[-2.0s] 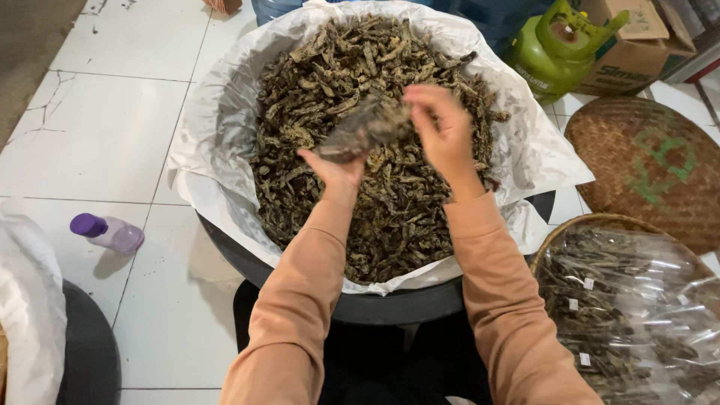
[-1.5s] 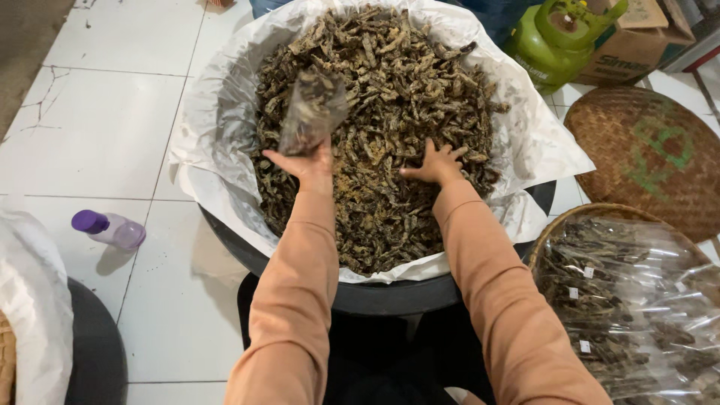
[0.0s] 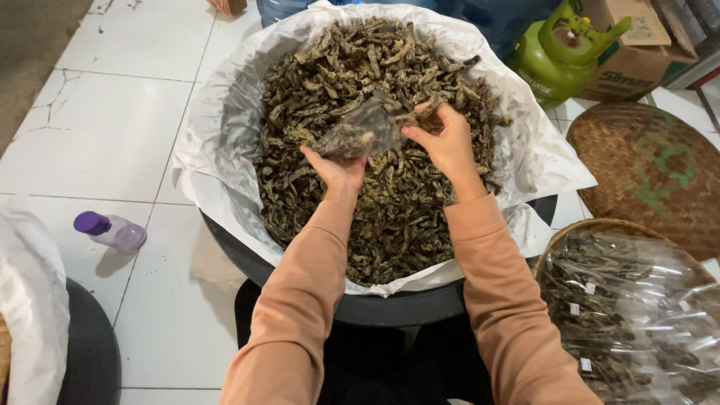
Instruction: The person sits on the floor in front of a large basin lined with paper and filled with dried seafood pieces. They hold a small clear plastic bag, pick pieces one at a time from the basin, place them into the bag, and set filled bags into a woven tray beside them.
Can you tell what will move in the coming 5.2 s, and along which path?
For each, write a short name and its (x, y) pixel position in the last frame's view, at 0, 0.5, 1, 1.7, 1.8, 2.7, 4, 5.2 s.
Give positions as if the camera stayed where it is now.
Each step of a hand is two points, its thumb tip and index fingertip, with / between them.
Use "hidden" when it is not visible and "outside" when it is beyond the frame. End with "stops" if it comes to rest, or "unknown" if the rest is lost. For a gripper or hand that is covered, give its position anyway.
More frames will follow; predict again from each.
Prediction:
small clear plastic bag: (360, 129) (361, 129) (353, 134) (336, 125) (342, 124) (361, 147) (362, 127) (596, 370)
handful of dried seafood pieces: (417, 114) (395, 122) hidden hidden hidden hidden hidden hidden
left hand: (298, 149)/(331, 136) (299, 145)/(335, 128) (309, 141)/(326, 122) (294, 120)/(316, 111) (302, 116)/(320, 111) (341, 130)/(348, 130) (365, 128)/(371, 123) (390, 189)/(387, 161)
right hand: (404, 129)/(415, 114) (399, 131)/(398, 118) (382, 145)/(378, 141) (394, 187)/(412, 157) (408, 186)/(415, 168) (383, 137)/(382, 134) (383, 162)/(385, 115) (618, 376)/(595, 350)

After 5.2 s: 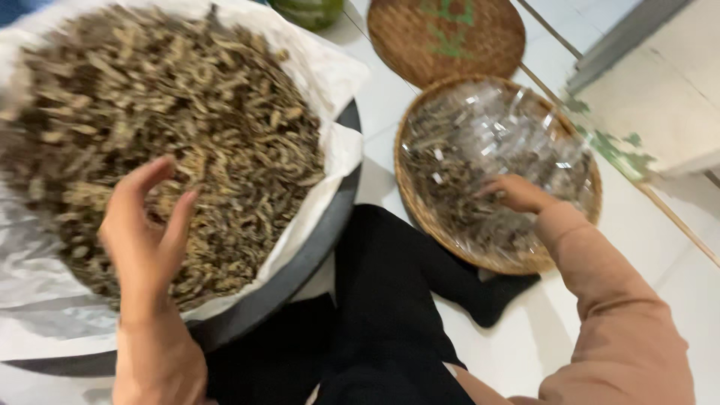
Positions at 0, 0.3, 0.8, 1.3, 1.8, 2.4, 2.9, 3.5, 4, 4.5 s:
small clear plastic bag: hidden hidden hidden hidden hidden outside (70, 180) (69, 131) (72, 142) (101, 96)
left hand: (189, 196)/(161, 174) outside (138, 323)/(117, 319) (153, 337)/(88, 372) (111, 372)/(77, 396) (6, 285)/outside (134, 151)/(107, 155) (98, 171)/(63, 155) (108, 170)/(129, 136) (79, 195)/(140, 125)
right hand: (497, 203)/(473, 196) (479, 128)/(476, 115) (149, 130)/(134, 128) (183, 166)/(174, 165) (193, 161)/(184, 159) (169, 144)/(154, 136) (160, 160)/(148, 154) (183, 163)/(124, 171) (155, 187)/(105, 171) (153, 177)/(114, 127)

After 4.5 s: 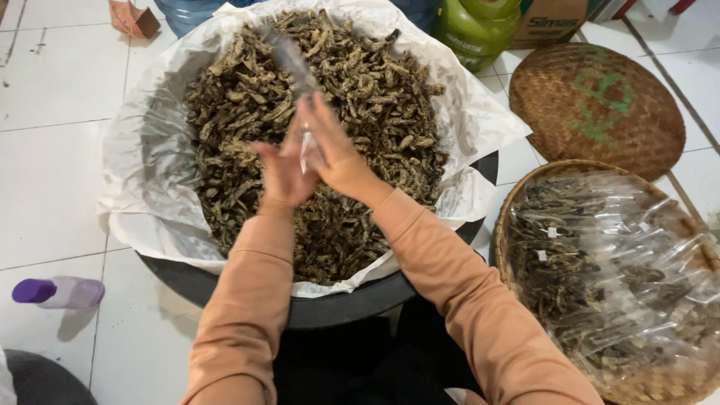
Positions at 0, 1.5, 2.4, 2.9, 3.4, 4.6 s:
small clear plastic bag: (296, 79) (294, 142) (300, 131) (293, 136) (294, 120) (287, 130)
handful of dried seafood pieces: hidden hidden (350, 84) (336, 118) (310, 80) hidden
left hand: (249, 151)/(303, 110) (233, 142)/(252, 149) (247, 142)/(275, 140) (248, 148)/(273, 137) (251, 150)/(283, 133) (239, 140)/(254, 113)
right hand: (299, 155)/(296, 106) (344, 110)/(370, 67) (363, 103)/(361, 61) (335, 138)/(317, 98) (334, 99)/(309, 55) (319, 155)/(316, 150)

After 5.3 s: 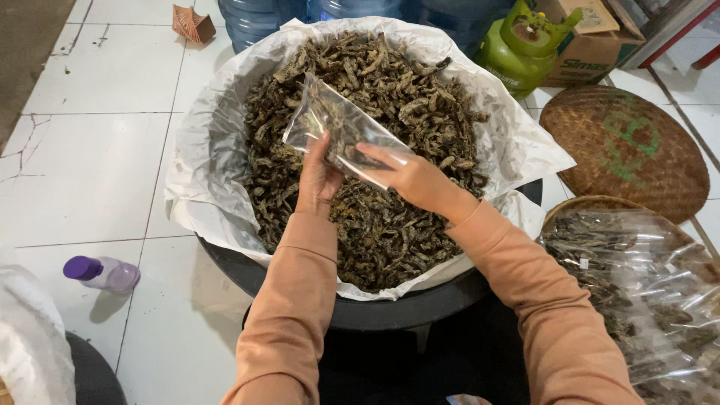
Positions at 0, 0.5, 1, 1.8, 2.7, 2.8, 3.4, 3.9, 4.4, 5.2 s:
small clear plastic bag: (343, 133) (337, 129) (328, 132) (324, 137) (339, 145) (341, 144) (344, 144) (345, 149) (339, 148) (324, 145)
left hand: (329, 135)/(326, 123) (311, 129)/(326, 120) (314, 131)/(322, 126) (309, 136)/(323, 130) (306, 139)/(316, 129) (301, 138)/(317, 130) (303, 139)/(320, 127) (312, 149)/(330, 134) (308, 141)/(324, 134) (295, 143)/(308, 136)
right hand: (383, 178)/(355, 172) (390, 160)/(389, 152) (378, 167)/(367, 147) (387, 156)/(394, 145) (367, 169)/(349, 144) (370, 172)/(360, 142) (387, 152)/(383, 145) (373, 176)/(365, 155) (381, 164)/(380, 150) (417, 135)/(403, 93)

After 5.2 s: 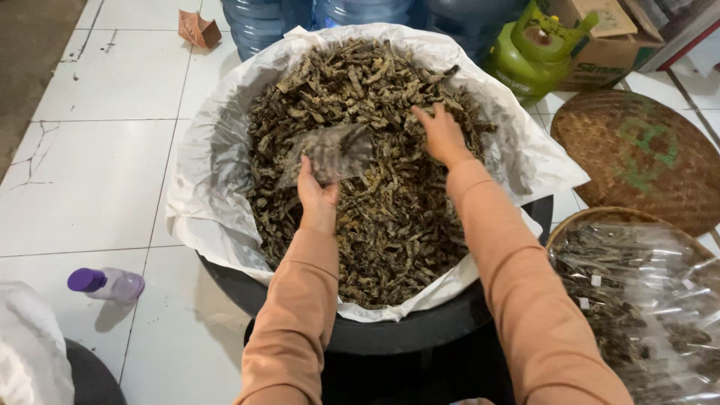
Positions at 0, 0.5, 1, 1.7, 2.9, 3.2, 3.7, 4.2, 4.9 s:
small clear plastic bag: (328, 154) (331, 152) (336, 158) (295, 144) (332, 157) (325, 148) (323, 152) (295, 145) (344, 151)
handful of dried seafood pieces: hidden (408, 102) (402, 117) (339, 159) (339, 156) hidden hidden hidden hidden
left hand: (299, 153)/(312, 144) (293, 165)/(307, 147) (303, 175)/(317, 156) (260, 165)/(273, 142) (306, 157)/(324, 146) (301, 145)/(316, 135) (316, 145)/(322, 140) (266, 144)/(280, 132) (345, 150)/(352, 146)
right hand: (423, 144)/(409, 102) (419, 100)/(425, 90) (416, 134)/(428, 130) (363, 177)/(365, 170) (367, 193)/(364, 191) (361, 183)/(362, 182) (365, 175)/(366, 166) (353, 206)/(348, 199) (380, 165)/(370, 142)

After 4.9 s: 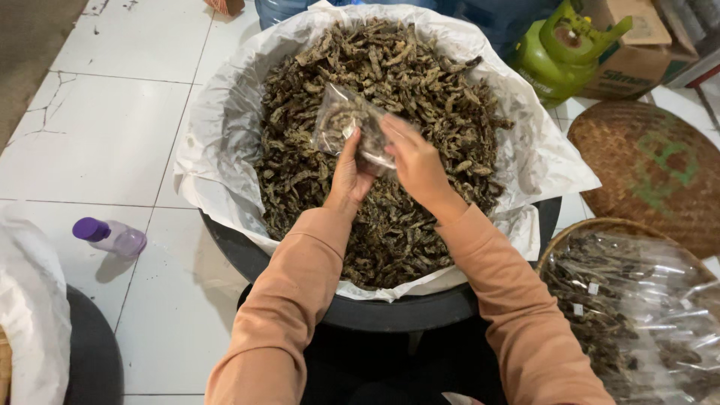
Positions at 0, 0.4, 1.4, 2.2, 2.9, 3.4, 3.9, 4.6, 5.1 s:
small clear plastic bag: (356, 130) (360, 126) outside hidden hidden hidden hidden hidden hidden
small clear plastic bag: hidden hidden hidden hidden hidden (301, 83) (340, 84) (361, 96) (374, 128)
left hand: (357, 131)/(365, 128) (357, 128)/(373, 124) (172, 276)/(144, 272) (229, 271)/(228, 282) (169, 267)/(157, 268) (322, 114)/(318, 110) (347, 117)/(343, 112) (321, 133)/(323, 97) (405, 163)/(403, 129)
right hand: (390, 148)/(383, 124) (389, 161)/(385, 117) outside (664, 306)/(661, 306) (419, 207)/(410, 207) (405, 132)/(401, 126) (389, 153)/(381, 139) (380, 198)/(385, 124) (375, 160)/(370, 132)

